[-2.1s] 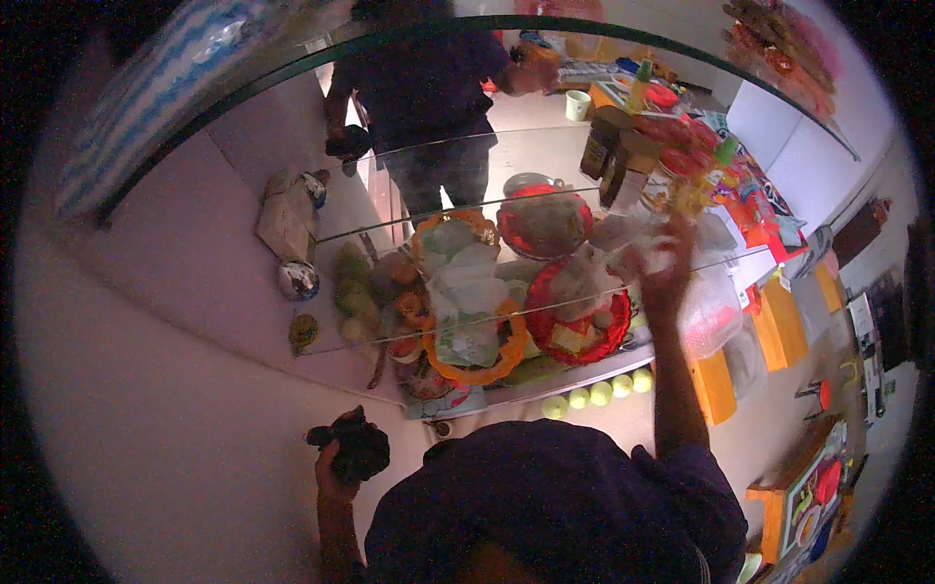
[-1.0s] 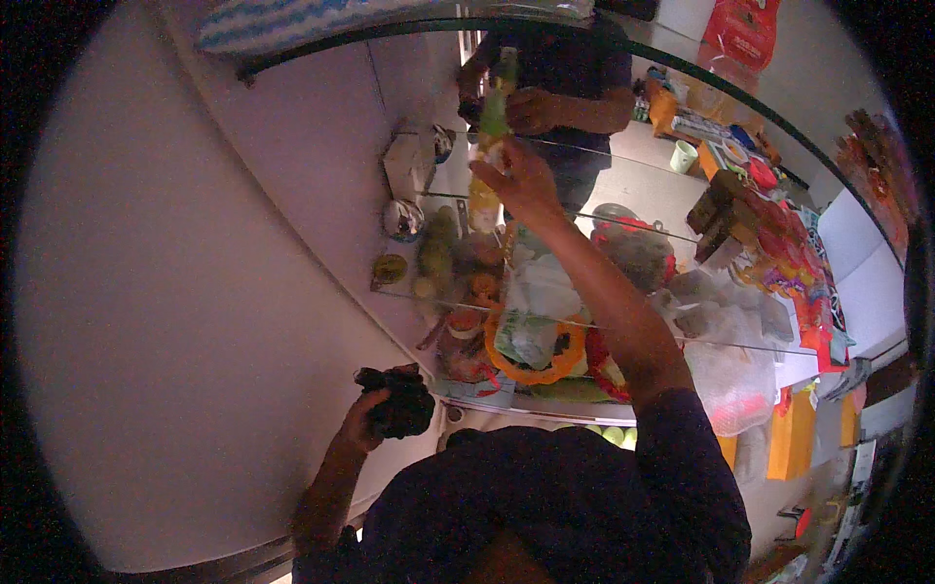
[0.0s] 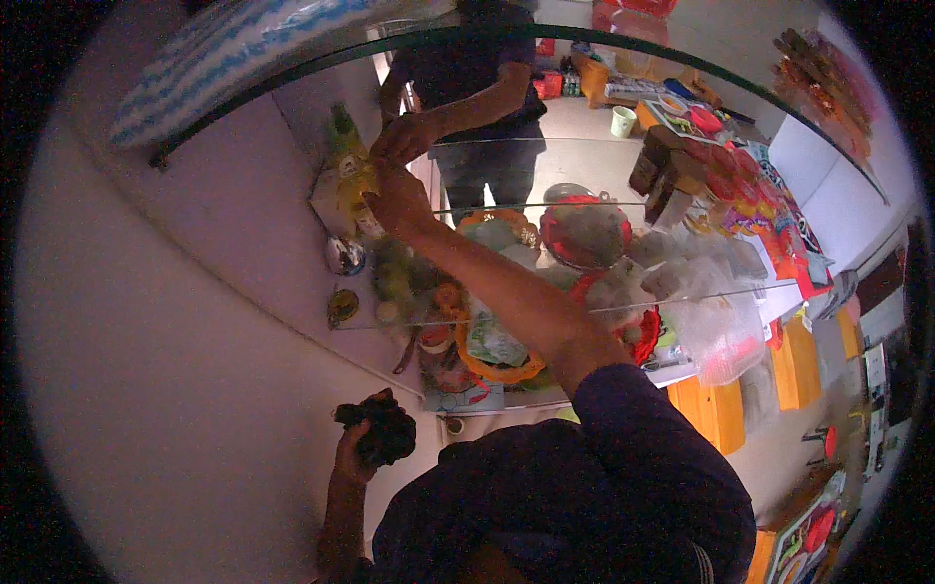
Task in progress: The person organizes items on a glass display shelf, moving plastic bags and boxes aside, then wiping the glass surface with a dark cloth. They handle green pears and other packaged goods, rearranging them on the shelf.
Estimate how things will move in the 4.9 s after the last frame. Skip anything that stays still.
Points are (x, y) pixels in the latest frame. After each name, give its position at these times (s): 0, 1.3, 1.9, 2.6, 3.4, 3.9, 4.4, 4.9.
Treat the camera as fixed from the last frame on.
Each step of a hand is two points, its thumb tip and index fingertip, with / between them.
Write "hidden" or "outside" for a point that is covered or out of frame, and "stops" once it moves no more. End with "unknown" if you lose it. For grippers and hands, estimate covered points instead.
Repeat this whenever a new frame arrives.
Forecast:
brown box: (675, 191) (429, 193) (401, 191) (399, 193) (392, 197) stops
clear jar with red lid: (710, 206) (710, 206) (710, 206) (710, 206) (710, 206) (710, 206) (711, 203) (695, 193)
right hand: (366, 199)/(374, 162) (427, 210)/(429, 150) (409, 226)/(424, 166) (393, 239)/(419, 187) (584, 252)/(602, 226) (730, 273)/(730, 261) (707, 192)/(723, 172) (688, 192)/(697, 162)

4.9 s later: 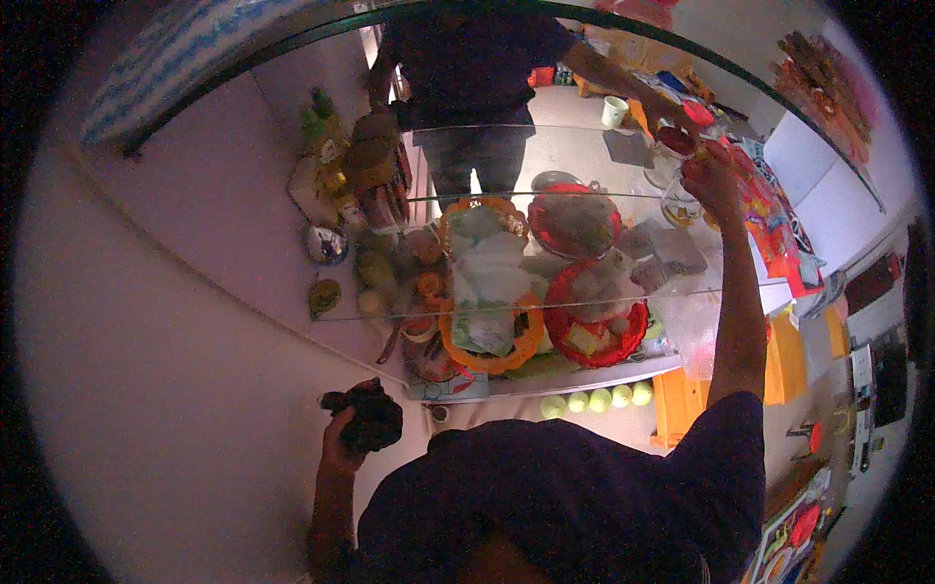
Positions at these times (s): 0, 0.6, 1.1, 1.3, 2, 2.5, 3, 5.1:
dark cloth: (371, 418) (369, 418) (366, 418) (367, 415) (370, 413) (369, 421) (332, 430) (346, 451)
clear jar with red lid: (688, 187) (439, 186) (429, 189) (429, 189) (429, 189) (429, 189) (429, 189) hidden
flat gray packet: (673, 248) (673, 248) (673, 248) (673, 248) (492, 219) (486, 221) (492, 217) hidden
left hand: (350, 407)/(372, 387) (348, 407)/(369, 383) (347, 406)/(369, 386) (343, 401)/(369, 383) (352, 398)/(374, 384) (345, 405)/(372, 385) (307, 409)/(335, 394) (340, 472)/(330, 460)
right hand: (681, 185)/(691, 156) (432, 191)/(448, 147) (488, 195)/(506, 141) (643, 243)/(655, 209) (515, 234)/(511, 204) (500, 249)/(490, 221) (587, 326)/(582, 284) (679, 409)/(680, 395)

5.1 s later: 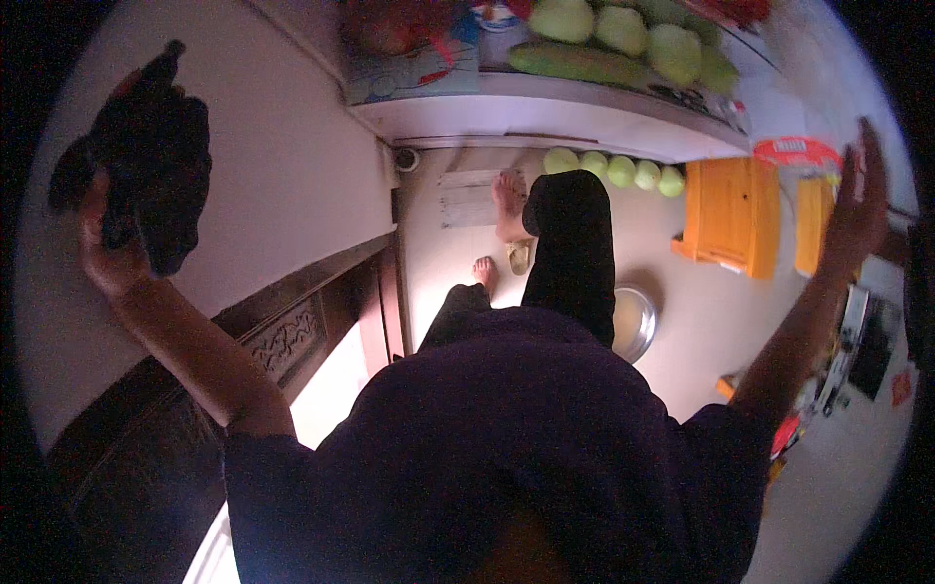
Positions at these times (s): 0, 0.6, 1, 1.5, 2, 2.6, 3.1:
dark cloth: (146, 161) (204, 126) (232, 139) (295, 148) (495, 257) (467, 227) (494, 185)
left hand: (123, 208)/(97, 179) (164, 130)/(196, 88) (200, 146)/(255, 73) (265, 129)/(296, 122) (503, 241)/(514, 249) (484, 220)/(481, 217) (489, 299)/(475, 302)
right hand: (853, 151)/(863, 120) (591, 394)/(598, 390) (601, 362)/(603, 358) (609, 329)/(612, 319) (534, 291)/(542, 236) (652, 293)/(653, 279) (697, 256)/(693, 252)

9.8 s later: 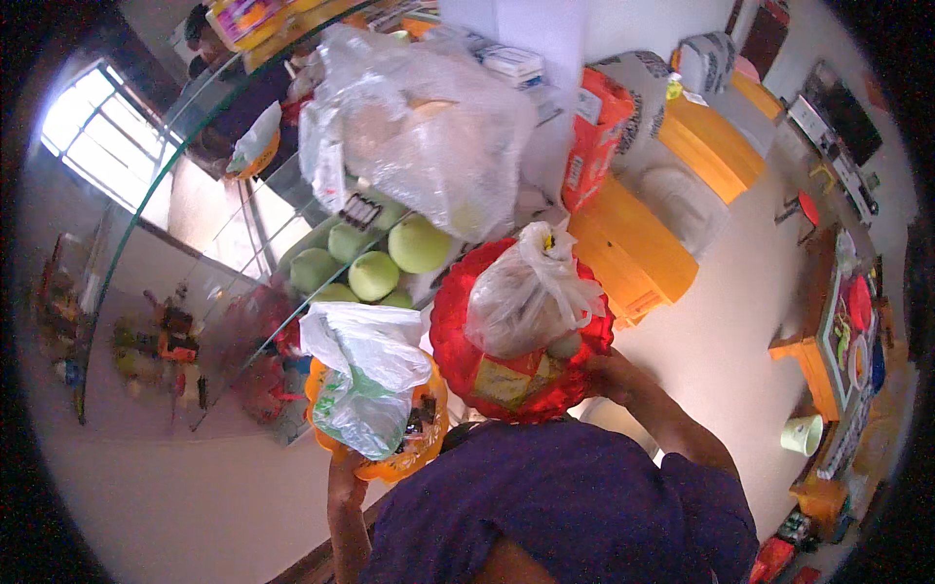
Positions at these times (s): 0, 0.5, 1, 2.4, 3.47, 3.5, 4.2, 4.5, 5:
orange basket with plastic bags: (377, 406) (393, 406) (401, 415) (476, 377) (543, 254) (544, 256) (532, 273) stops
red basket with snacks and bag: (522, 330) (565, 386) (611, 422) (638, 229) stops
clear bubble wrap bag: (435, 146) (435, 146) (435, 146) (435, 146) (435, 146) (435, 146) (435, 146) (435, 146) (191, 278)
left hand: (362, 447)/(356, 426) (355, 451)/(357, 428) (350, 434)/(358, 417) (420, 395)/(425, 382) (401, 410)/(404, 395) (397, 419)/(401, 404) (238, 486)/(242, 464) (170, 480)/(152, 461) (136, 435)/(120, 413)
right hand: (583, 361)/(570, 344) (609, 450)/(606, 425) (614, 495)/(624, 460) (637, 258)/(622, 257) (558, 283)/(557, 276) (555, 285)/(555, 279) (387, 408)/(390, 350) (149, 460)/(76, 398) (118, 415)/(70, 380)

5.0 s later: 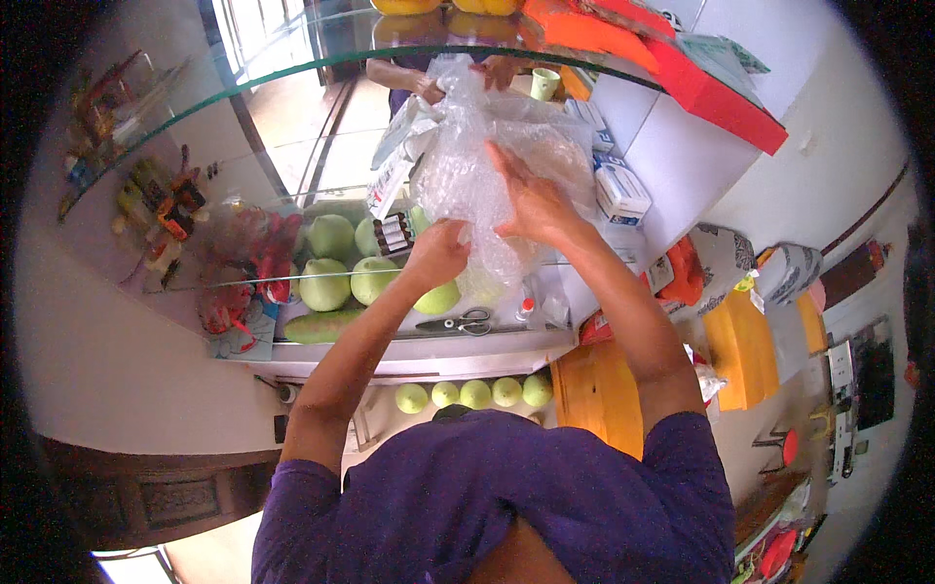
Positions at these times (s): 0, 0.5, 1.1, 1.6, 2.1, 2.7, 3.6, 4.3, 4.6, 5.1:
white plastic packet: (390, 182) (405, 150) (422, 384) (489, 383) (621, 417) (630, 336) (639, 362) (635, 371) stops
tray of small dark vials: (393, 234) (393, 234) (393, 234) (393, 234) (392, 227) (388, 226) hidden (395, 252) (394, 298) (565, 400)
left hand: (466, 247)/(462, 217) (396, 178)/(380, 160) (390, 386)/(393, 384) (446, 361)/(451, 344) (387, 251)/(386, 233) (385, 246)/(383, 240) (368, 283)/(364, 267) (383, 280)/(379, 274) (379, 324)/(383, 312) (491, 397)/(507, 379)
right hand: (505, 228)/(496, 150) (555, 267)/(570, 192) (492, 399)/(477, 339) (510, 400)/(505, 380) (622, 434)/(629, 428) (629, 366)/(636, 351) (632, 375)/(630, 373) (484, 345)/(475, 343) (409, 292)/(396, 286) (569, 404)/(566, 392)

